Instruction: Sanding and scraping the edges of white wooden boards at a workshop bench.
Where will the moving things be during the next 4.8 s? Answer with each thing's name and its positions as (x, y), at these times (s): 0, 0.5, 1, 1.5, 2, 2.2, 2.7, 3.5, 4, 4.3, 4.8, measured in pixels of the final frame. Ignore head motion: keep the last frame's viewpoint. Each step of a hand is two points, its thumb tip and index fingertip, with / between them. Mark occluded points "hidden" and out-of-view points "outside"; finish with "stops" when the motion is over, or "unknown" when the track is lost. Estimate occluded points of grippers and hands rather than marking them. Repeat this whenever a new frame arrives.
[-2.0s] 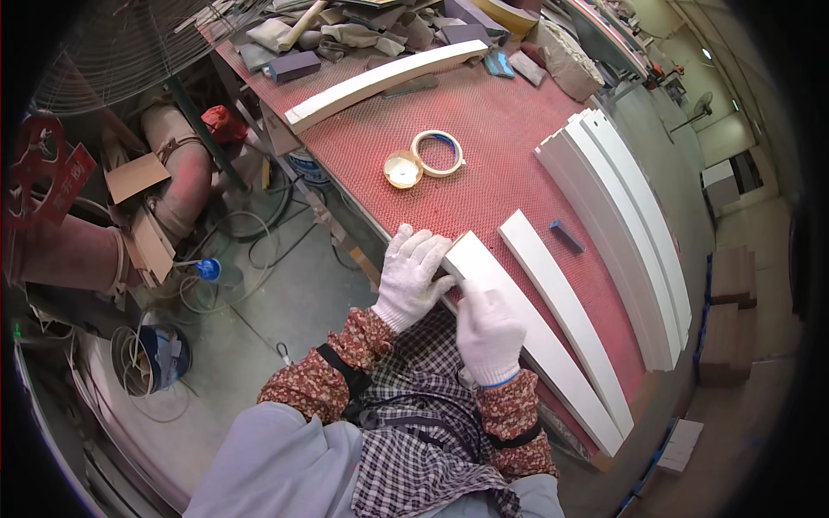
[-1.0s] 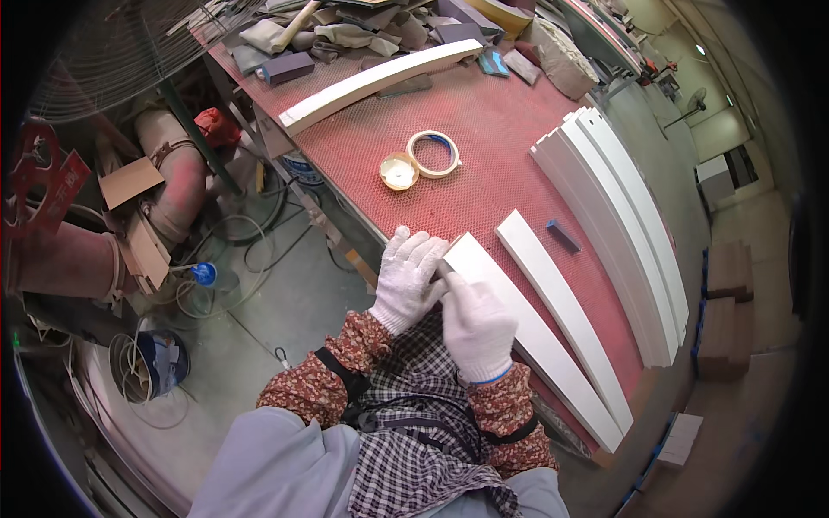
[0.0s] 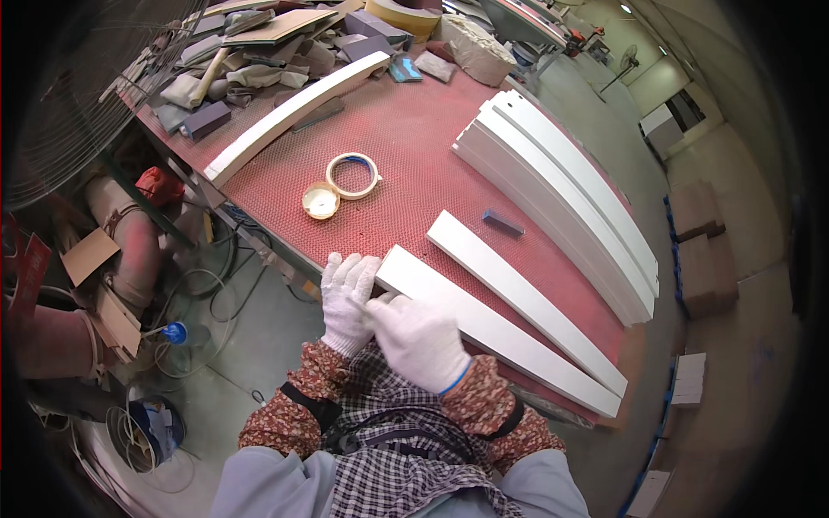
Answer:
small metal scraper blade: (459, 238) (488, 214) (477, 216) stops
purple and blue sanding block: (503, 224) (505, 225) (507, 225) (583, 272) (547, 313) (564, 333) (562, 371) (598, 430) (605, 383) (629, 410) (623, 394)
left hand: (394, 294)/(377, 261) (390, 297)/(378, 261) (393, 298)/(378, 261) (391, 302)/(375, 261) (386, 300)/(371, 259) (418, 312)/(405, 259) (482, 365)/(490, 306) (539, 410)/(565, 370) (485, 363)/(511, 313) (480, 363)/(509, 313) (482, 364)/(514, 318)
right hand: (386, 317)/(378, 303) (496, 222)/(496, 213) (520, 235)/(517, 221) (571, 283)/(572, 262) (534, 324)/(532, 304) (536, 335)/(537, 320) (546, 373)/(549, 358) (587, 425)/(592, 416) (596, 383)/(594, 374) (619, 405)/(620, 398) (613, 394)/(610, 389)

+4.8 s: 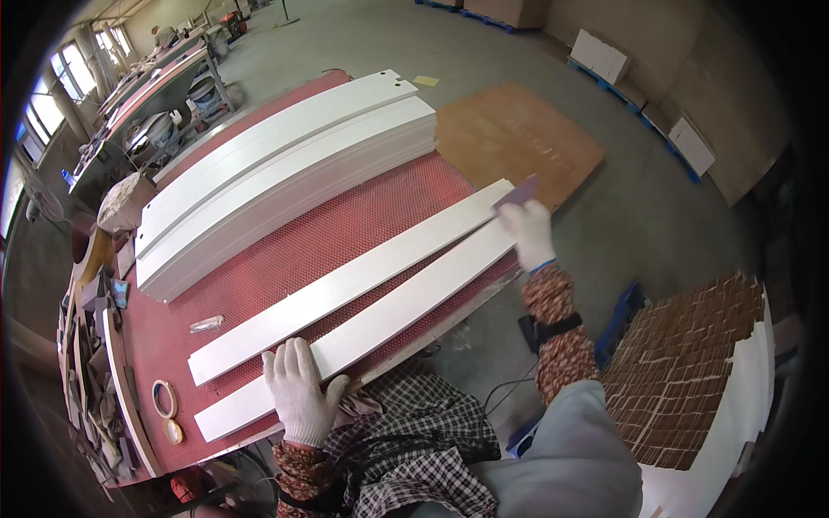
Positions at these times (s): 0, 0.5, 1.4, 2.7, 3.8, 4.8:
purple and blue sanding block: (516, 196) (546, 186) (533, 185) (530, 187) (526, 185) (533, 180)
right hand: (505, 212)/(500, 210) (540, 197)/(539, 193) (528, 199)/(527, 192) stops

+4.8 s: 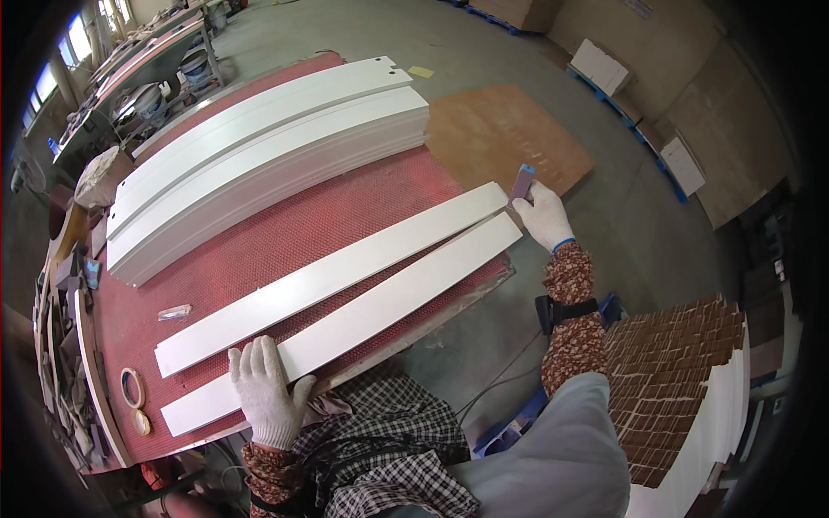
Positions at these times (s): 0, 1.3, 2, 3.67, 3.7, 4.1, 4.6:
purple and blue sanding block: (522, 185) (304, 350) (495, 204) (414, 282) (428, 274) (526, 270) (513, 277)
long white wooden board: (352, 324) (352, 324) (352, 324) (347, 315) (345, 316) (338, 304) (346, 308)
right hand: (517, 202)/(518, 191) (302, 371)/(294, 360) (480, 224)/(485, 210) (399, 298)/(393, 290) (416, 292)/(411, 283) (513, 277)/(511, 265) (503, 288)/(500, 274)

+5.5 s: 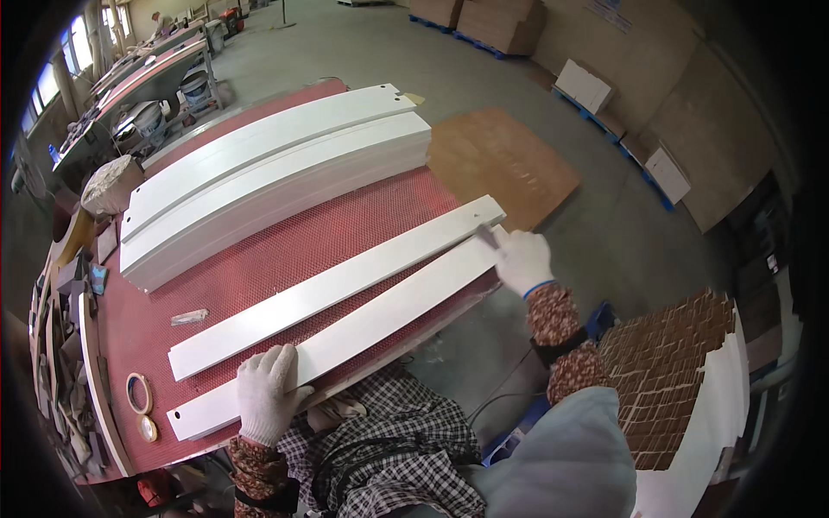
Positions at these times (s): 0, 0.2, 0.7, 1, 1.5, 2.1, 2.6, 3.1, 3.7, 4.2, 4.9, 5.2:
purple and blue sanding block: (488, 237) (515, 228) (506, 236) (545, 223) (530, 244) (534, 241) (531, 240) (533, 243) (535, 232) (523, 217) (437, 268) (280, 340)
long white wooden board: (359, 330) (358, 328) (357, 331) (361, 329) (360, 327) (361, 328) (361, 329) (359, 330) (361, 328) (357, 324) (291, 364) (291, 364)
left hand: (308, 390)/(291, 346) (307, 394)/(290, 347) (307, 391)/(288, 346) (309, 389)/(289, 344) (309, 389)/(287, 344) (311, 390)/(287, 345) (309, 388)/(288, 343) (311, 389)/(288, 344) (312, 388)/(289, 343) (311, 388)/(289, 342) (318, 372)/(270, 335) (196, 431)/(173, 430)
right hand: (502, 254)/(504, 243) (523, 239)/(525, 230) (517, 251)/(517, 239) (545, 240)/(545, 235) (523, 253)/(526, 245) (525, 250)/(529, 246) (522, 250)/(527, 247) (524, 252)/(530, 247) (533, 243)/(540, 240) (527, 230)/(535, 225) (442, 286)/(438, 263) (300, 360)/(300, 348)

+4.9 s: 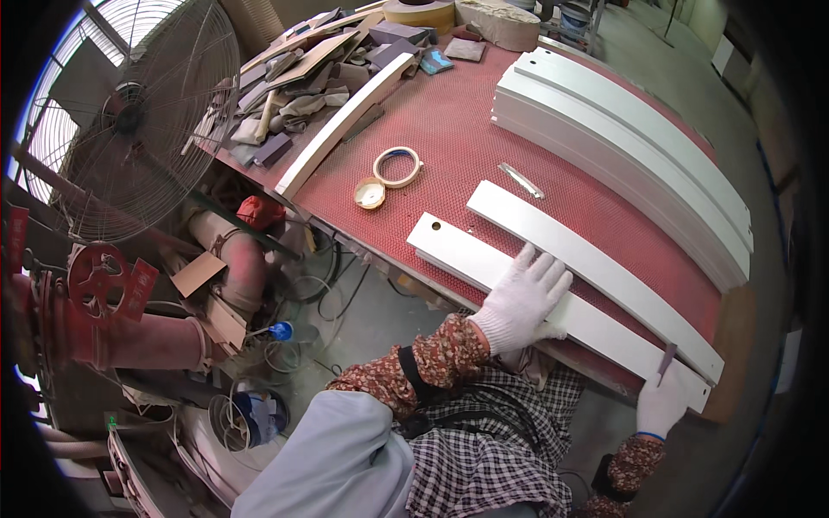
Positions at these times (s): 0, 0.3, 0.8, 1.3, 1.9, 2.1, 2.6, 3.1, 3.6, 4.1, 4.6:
purple and blue sanding block: (667, 361) (566, 281) (491, 230) (496, 210) (443, 245) (411, 232) (701, 404) (702, 396) (686, 388) (680, 392) (686, 398)
long white wooden board: (576, 317) (576, 317) (576, 317) (576, 317) (576, 317) (576, 317) (576, 317) (616, 338) (663, 221) (664, 174) (669, 166)
left hand: (560, 330)/(567, 270) (410, 248)/(390, 224) (422, 258)/(416, 236) (429, 260)/(425, 242) (437, 261)/(439, 242) (395, 260)/(395, 242) (388, 241)/(383, 219) (545, 331)/(564, 288) (591, 207)/(609, 166) (611, 157)/(617, 134) (619, 143)/(611, 124)
right hand: (656, 375)/(670, 359) (560, 309)/(573, 303) (494, 260)/(503, 254) (503, 231)/(514, 223) (450, 260)/(455, 250) (416, 269)/(427, 264) (701, 407)/(702, 410) (693, 402)/(698, 400) (675, 393)/(680, 393) (668, 397)/(674, 397) (673, 403)/(680, 400)

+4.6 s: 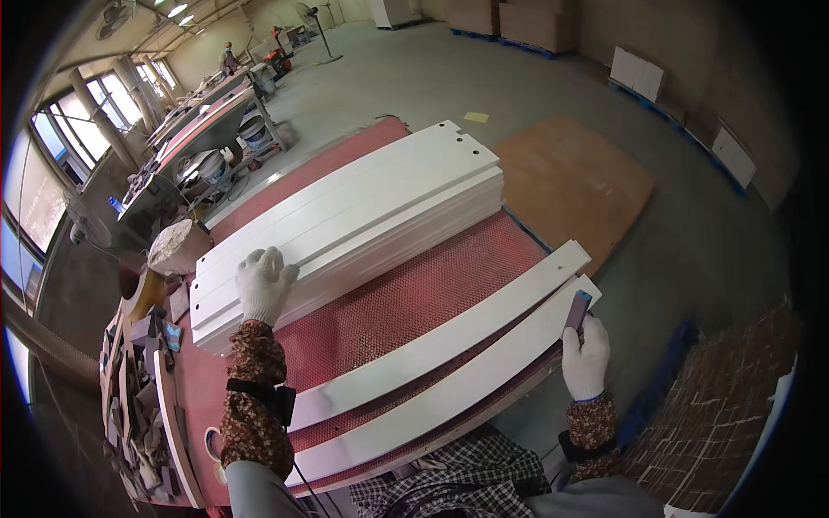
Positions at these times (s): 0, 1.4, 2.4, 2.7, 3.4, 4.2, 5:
purple and blue sanding block: (578, 312) (530, 302) (534, 299) (530, 292) (526, 267) (554, 236) hidden
left hand: (292, 268)/(277, 261) (286, 248)/(270, 230) (283, 253)/(265, 233) (307, 371)/(285, 326) (323, 466)/(284, 447) (324, 461)/(280, 450) (315, 439)/(297, 440)
right hand: (570, 333)/(575, 320) (527, 319)/(530, 311) (525, 316)/(531, 310) (523, 309)/(528, 296) (519, 285)/(518, 278) (547, 250)/(551, 239) (448, 363)/(452, 352)

